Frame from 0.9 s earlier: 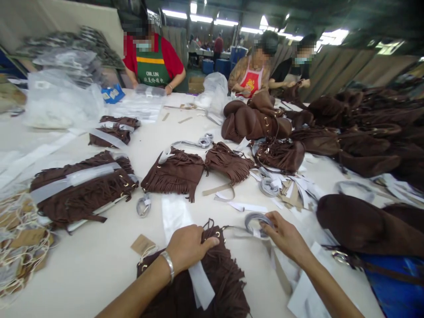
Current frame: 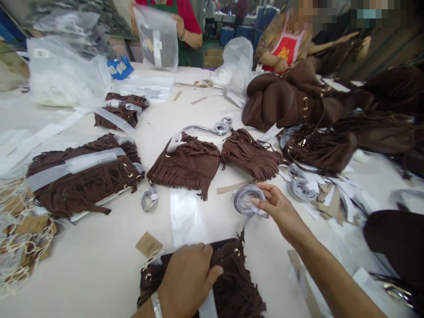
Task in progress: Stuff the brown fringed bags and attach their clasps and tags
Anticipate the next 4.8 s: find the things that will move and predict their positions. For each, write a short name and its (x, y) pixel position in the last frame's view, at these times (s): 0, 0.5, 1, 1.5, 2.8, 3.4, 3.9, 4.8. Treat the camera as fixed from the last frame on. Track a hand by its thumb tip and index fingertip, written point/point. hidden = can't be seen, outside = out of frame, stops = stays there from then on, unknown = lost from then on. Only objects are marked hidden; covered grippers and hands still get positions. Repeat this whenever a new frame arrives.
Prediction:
brown fringed bag with paper tag: (205, 284) (201, 280) (193, 270) (184, 272) outside outside outside outside
coiled strap in clear wrap: (248, 200) (214, 243) (203, 245) hidden hidden hidden hidden hidden
left hand: (217, 266)/(211, 265) (213, 280)/(206, 280) (211, 277)/(206, 268) (209, 265)/(204, 268) outside outside outside outside
right hand: (253, 199)/(255, 187) (207, 243)/(194, 245) (207, 246)/(195, 249) (215, 280)/(209, 271) (234, 317)/(230, 305) outside outside outside

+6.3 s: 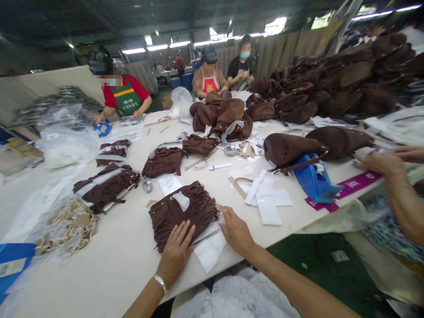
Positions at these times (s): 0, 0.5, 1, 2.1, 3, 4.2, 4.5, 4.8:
brown fringed bag with paper tag: (182, 215) (185, 214) (185, 212) (180, 220) (173, 222) (175, 221) stops
left hand: (191, 244)/(195, 228) (190, 243)/(199, 229) (188, 243)/(199, 230) (187, 241)/(196, 228) (159, 257)/(157, 249) (164, 249)/(163, 247) (164, 251)/(165, 247) (165, 251)/(163, 254)
right hand: (223, 225)/(218, 209) (211, 201)/(208, 201) (219, 216)/(212, 210) (199, 195)/(187, 189) (165, 249)/(159, 239) (164, 237)/(163, 233) (177, 242)/(162, 240) (179, 231)/(173, 231)

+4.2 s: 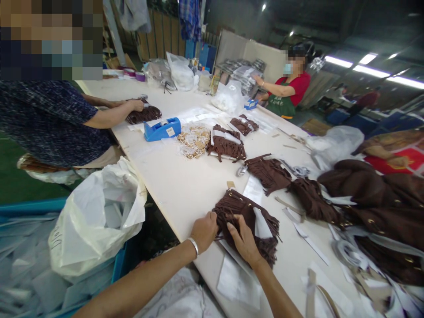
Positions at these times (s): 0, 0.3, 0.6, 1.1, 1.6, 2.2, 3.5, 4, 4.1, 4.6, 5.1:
brown fringed bag with paper tag: (245, 226) (247, 228) (246, 225) (246, 225) (247, 229) (248, 228) (249, 227) (249, 230) (248, 229) (254, 228) (253, 228)
left hand: (216, 225)/(216, 221) (216, 225)/(217, 224) (218, 228)/(215, 227) (220, 224)/(223, 222) (216, 226)/(223, 225) (217, 227)/(222, 225) (238, 196)/(233, 193) (243, 196)/(234, 197) (242, 196)/(235, 196) (243, 257)/(252, 237) (224, 234)/(244, 236)
right hand: (232, 225)/(231, 220) (233, 241)/(230, 225) (240, 236)/(236, 228) (237, 240)/(236, 225) (252, 264)/(252, 244) (253, 267)/(247, 263) (224, 234)/(219, 227) (222, 242)/(218, 238) (221, 242)/(216, 238) (265, 271)/(273, 253) (274, 269)/(270, 257)

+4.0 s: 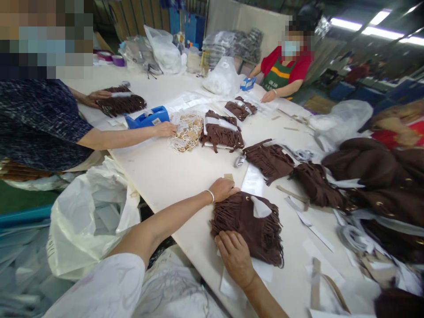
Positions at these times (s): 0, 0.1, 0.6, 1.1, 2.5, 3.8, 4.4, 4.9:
brown fringed bag with paper tag: (248, 227) (247, 226) (254, 227) (253, 225) (272, 244) (267, 234) (264, 231) (258, 228)
white rectangular foam pad: (232, 247) (232, 247) (232, 247) (232, 247) (262, 263) (269, 278) (273, 282) (270, 280)
left hand: (241, 191)/(232, 191) (240, 190)/(232, 190) (242, 261)/(252, 239) (222, 234)/(244, 234) (272, 258)/(270, 255) (266, 261)/(269, 256) (265, 260)/(260, 257) (256, 252)/(265, 248)
right hand: (220, 244)/(216, 239) (219, 243)/(213, 238) (267, 271)/(276, 253) (276, 265)/(272, 253) (306, 300)/(309, 309) (251, 268)/(255, 260) (255, 266)/(254, 261) (286, 310)/(294, 286)

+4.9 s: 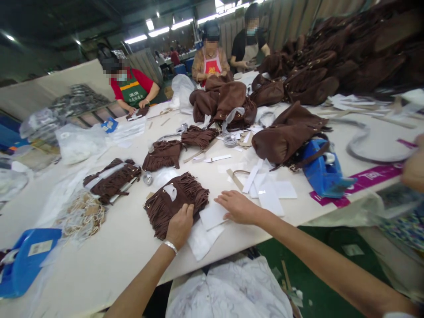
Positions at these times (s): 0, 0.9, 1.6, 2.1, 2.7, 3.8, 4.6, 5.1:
white rectangular foam pad: (215, 214) (190, 233) (186, 223) (196, 212) (200, 210) hidden hidden hidden
left hand: (190, 215)/(192, 206) (170, 223)/(182, 207) (158, 233)/(179, 216) (190, 221)/(193, 203) (189, 220)/(193, 204) (196, 224)/(200, 208) (196, 214)/(203, 198) (193, 213)/(205, 198)
right hand: (223, 217)/(214, 203) (191, 231)/(194, 230) (184, 221)/(187, 219) (188, 219)/(188, 228) (209, 200)/(207, 197) (213, 205)/(209, 206) (176, 171)/(183, 175) (179, 171)/(183, 173)

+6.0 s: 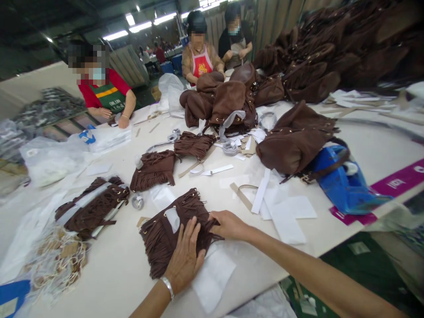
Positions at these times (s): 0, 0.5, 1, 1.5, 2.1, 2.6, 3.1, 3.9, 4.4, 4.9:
brown fringed bag with paper tag: (179, 233) (181, 231) (182, 229) (173, 234) (171, 239) (165, 244) (169, 244) (169, 248) (174, 243) (174, 245)
right hand: (209, 231)/(206, 224) (187, 274)/(183, 267) (213, 230)/(211, 228) (214, 252)/(203, 246) (226, 244)/(216, 232) (184, 245)/(175, 237) (202, 230)/(196, 220) (217, 249)/(209, 243) (219, 303)/(199, 293) outside

